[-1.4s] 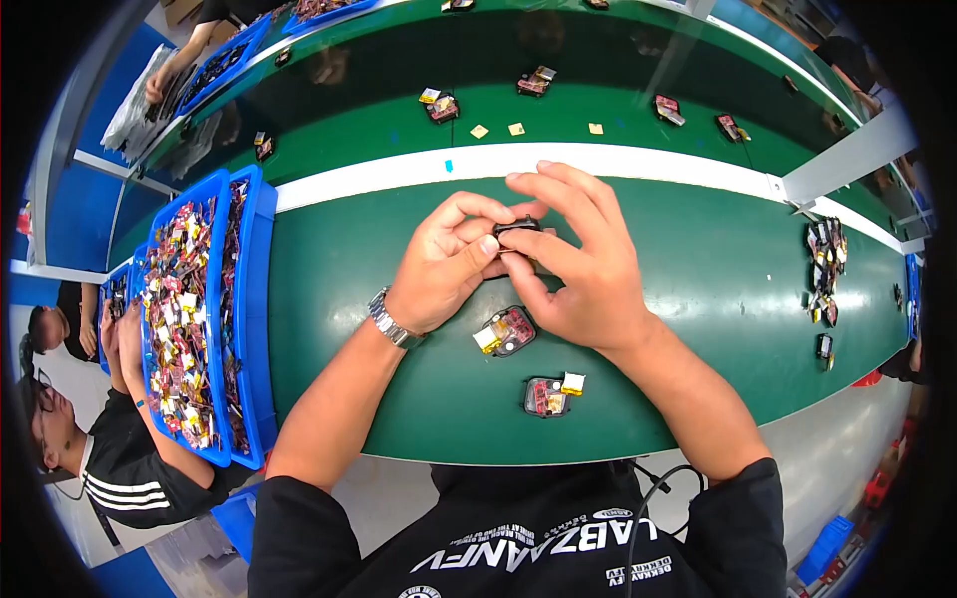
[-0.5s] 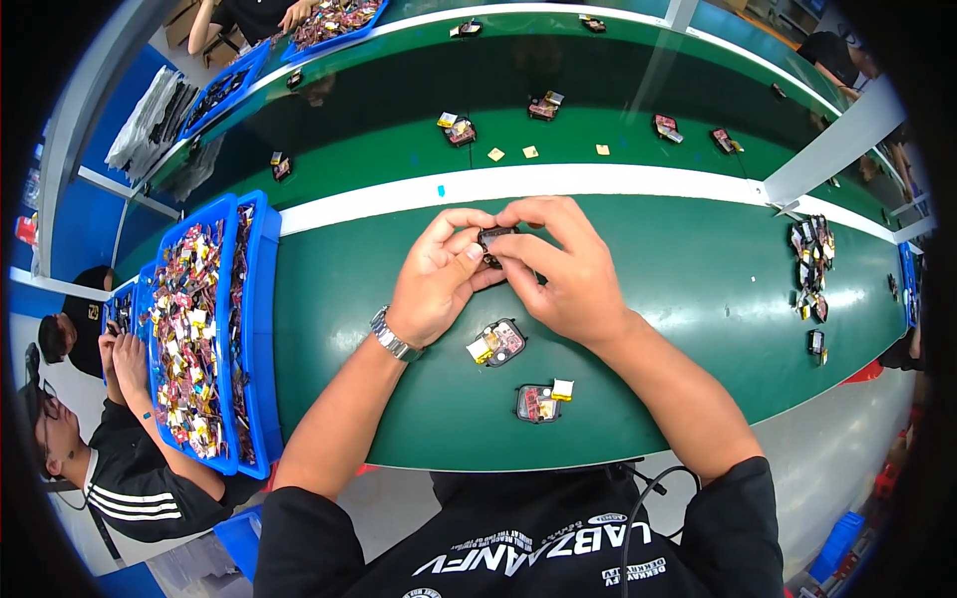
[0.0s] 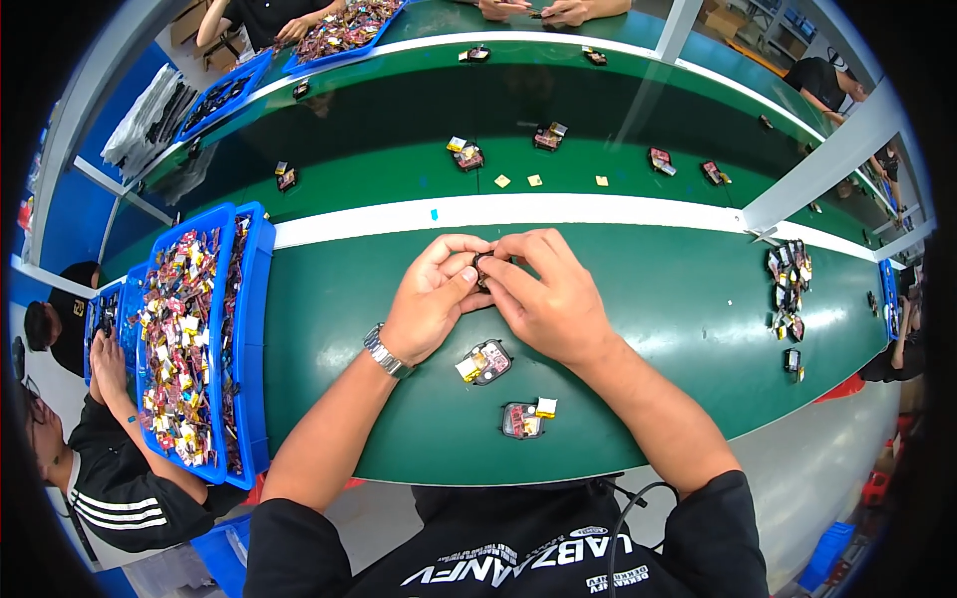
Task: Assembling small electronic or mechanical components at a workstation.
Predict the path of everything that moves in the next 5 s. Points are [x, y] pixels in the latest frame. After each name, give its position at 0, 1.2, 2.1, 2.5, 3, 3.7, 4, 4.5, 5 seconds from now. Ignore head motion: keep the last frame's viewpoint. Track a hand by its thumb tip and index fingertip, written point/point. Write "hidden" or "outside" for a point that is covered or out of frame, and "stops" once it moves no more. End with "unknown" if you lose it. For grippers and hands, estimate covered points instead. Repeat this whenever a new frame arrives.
black plastic housing with red circuit board and battery: [484, 269] hidden [744, 181] stops
black plastic housing with red circuit board and battery: [549, 138] [582, 135] [478, 274] [465, 249] [501, 255] [482, 255] [477, 257] [487, 259] [497, 257]
black plastic housing with red circuit board and battery: [468, 155] [468, 155] [468, 155] [543, 154] [547, 329] stops
left hand: [473, 267]/[483, 245] [482, 261]/[497, 221] [469, 255]/[497, 239] [461, 242]/[470, 211] [468, 259]/[471, 222] [476, 267]/[481, 231] stops
right hand: [503, 283]/[494, 263] [568, 145]/[603, 128] [517, 267]/[513, 187] [539, 171]/[550, 138] [521, 282]/[512, 234] [501, 264]/[495, 245] [504, 271]/[496, 258] [498, 277]/[499, 268] [495, 275]/[495, 267]

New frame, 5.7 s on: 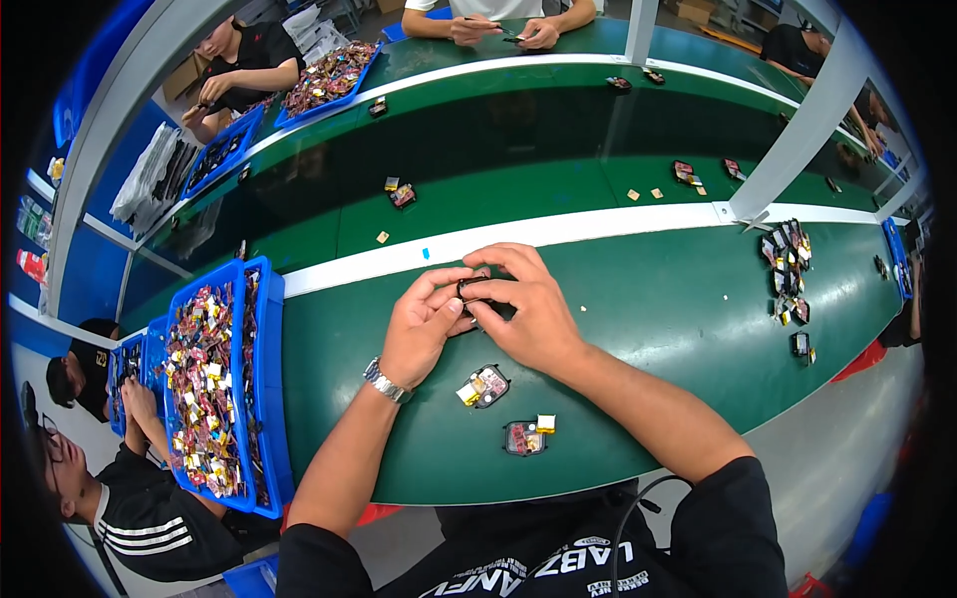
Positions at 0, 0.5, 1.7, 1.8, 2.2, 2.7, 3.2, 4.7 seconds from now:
black plastic housing with red circuit board and battery: [473, 293] [473, 294] [472, 292] [473, 293] [454, 294] [442, 300] [442, 298] [537, 180]
black plastic housing with red circuit board and battery: [401, 194] [401, 194] [401, 194] [401, 194] [401, 194] [401, 194] [401, 194] [469, 235]
left hand: [458, 297]/[467, 272] [457, 298]/[460, 274] [451, 298]/[457, 276] [450, 299]/[459, 278] [450, 290]/[459, 271] [456, 288]/[468, 270] [460, 289]/[469, 269] [435, 267]/[460, 269]
right hand: [478, 305]/[470, 292] [474, 307]/[470, 296] [477, 309]/[469, 294] [480, 309]/[471, 295] [480, 302]/[466, 290] [481, 298]/[474, 287] [487, 296]/[477, 284] [504, 247]/[485, 188]

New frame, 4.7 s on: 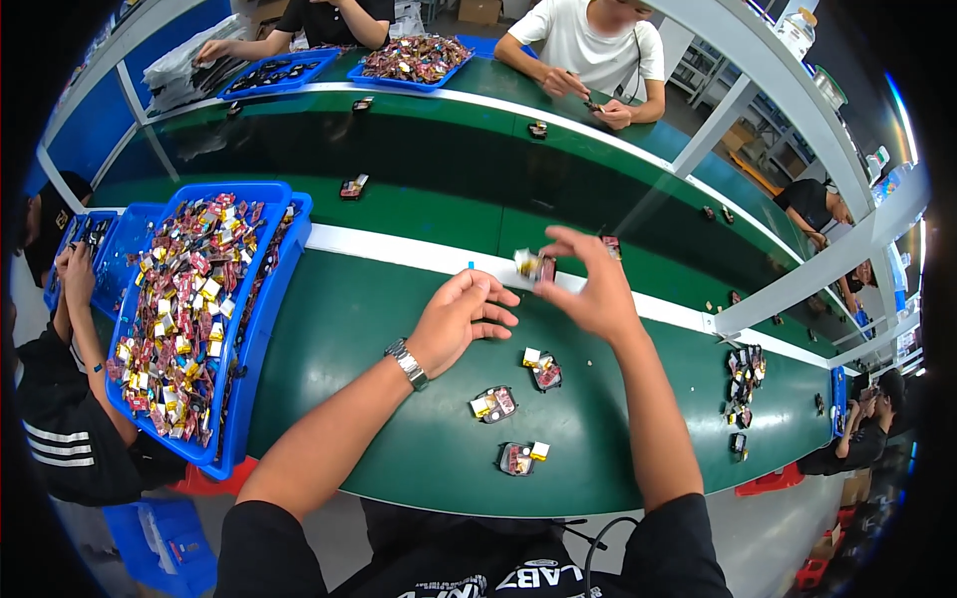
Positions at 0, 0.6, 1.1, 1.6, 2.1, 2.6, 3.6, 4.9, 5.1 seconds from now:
black plastic housing with red circuit board and battery: [538, 268] [524, 315] [522, 317] [522, 321] [526, 317] [531, 319] [533, 323] [531, 314] [527, 315]
left hand: [483, 282]/[501, 292] [500, 309]/[512, 294] [500, 311]/[505, 295] [500, 313]/[507, 297] [500, 310]/[507, 295] [502, 315]/[511, 300] [495, 323]/[507, 302] [493, 312]/[498, 294] [493, 312]/[499, 295]
right hand: [546, 289]/[553, 233] [522, 323]/[524, 300] [522, 324]/[522, 307] [523, 324]/[522, 308] [529, 330]/[524, 315] [524, 336]/[526, 326] [517, 334]/[517, 326] [510, 337]/[505, 320] [520, 325]/[520, 311]

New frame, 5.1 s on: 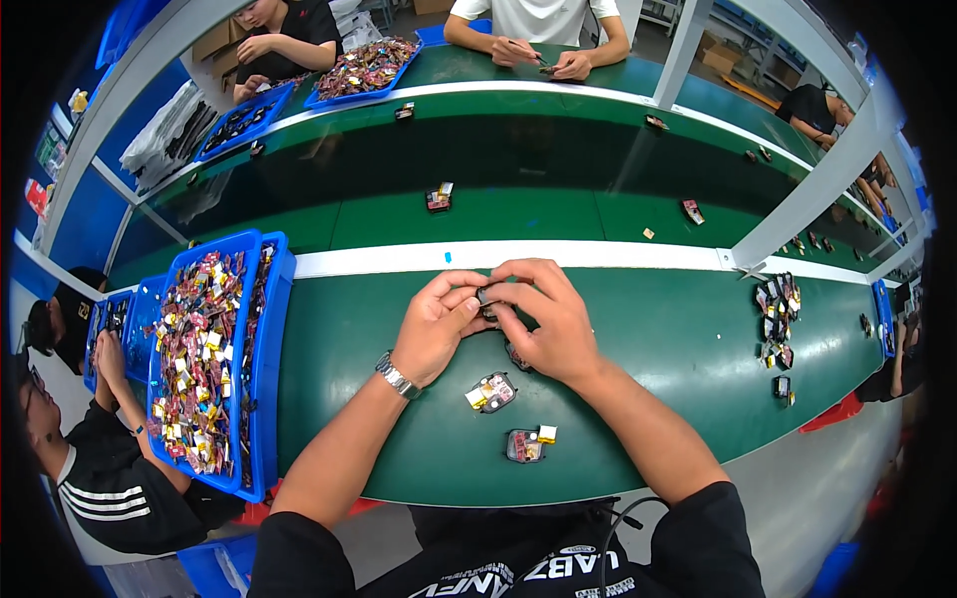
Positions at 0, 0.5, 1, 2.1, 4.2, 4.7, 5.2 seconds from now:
black plastic housing with red circuit board and battery: [489, 300] [487, 299] [492, 295] [473, 270] [490, 275] [488, 275] [481, 277]
left hand: [476, 300]/[481, 282] [481, 301]/[486, 283] [477, 300]/[482, 281] [465, 283]/[479, 265] unknown
right hand: [503, 308]/[497, 295] [505, 309]/[499, 296] [498, 308]/[497, 293] [488, 291]/[489, 261] [488, 288]/[484, 275] stops

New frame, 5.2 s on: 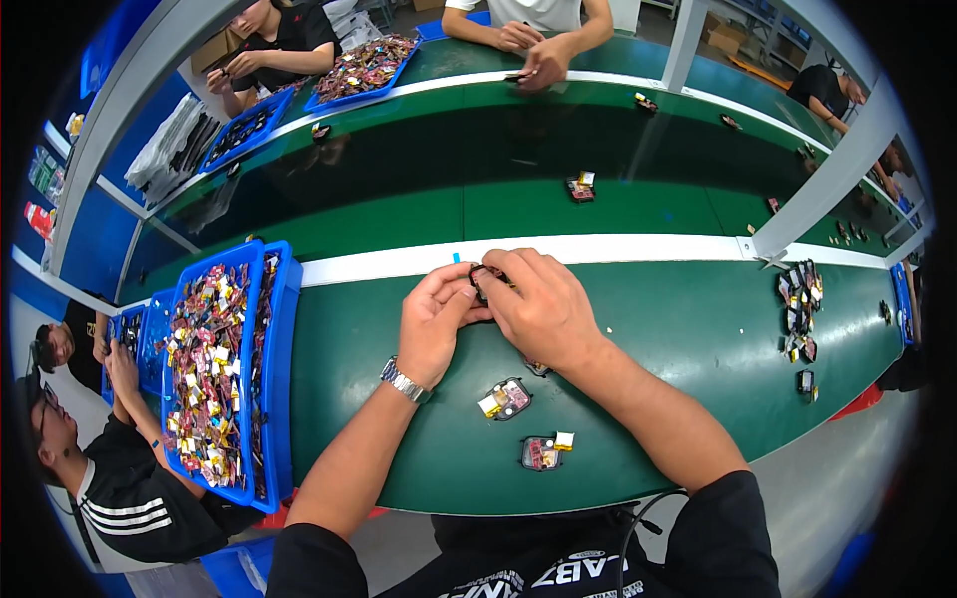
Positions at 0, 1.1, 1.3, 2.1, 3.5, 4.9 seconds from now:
black plastic housing with red circuit board and battery: [483, 283] [483, 284] [490, 283] hidden [757, 221] [757, 221]
black plastic housing with red circuit board and battery: [580, 188] [580, 188] [580, 188] [630, 187] [496, 318] [501, 316]
left hand: [469, 286]/[475, 265] [481, 291]/[486, 278] [482, 291]/[486, 275] [474, 288]/[482, 273] [497, 309]/[502, 281] [495, 307]/[501, 281]
right hand: [495, 291]/[489, 277] [498, 284]/[496, 262] [499, 285]/[496, 263] [619, 189]/[650, 172] [515, 304]/[516, 288] [531, 314]/[523, 304]

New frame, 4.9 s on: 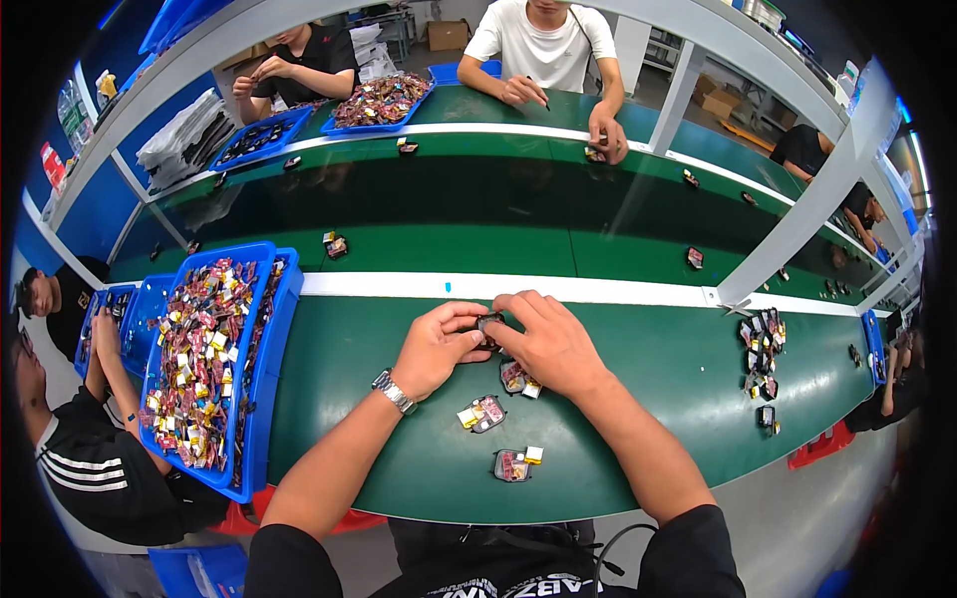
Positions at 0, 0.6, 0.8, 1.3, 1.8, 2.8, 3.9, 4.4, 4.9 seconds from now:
right hand: [510, 342]/[503, 332] [499, 343]/[497, 337] [499, 347]/[498, 341] [494, 347]/[493, 337] [493, 347]/[489, 334] [494, 344]/[486, 332] [498, 338]/[496, 328] [493, 336]/[496, 327] [490, 335]/[496, 328]

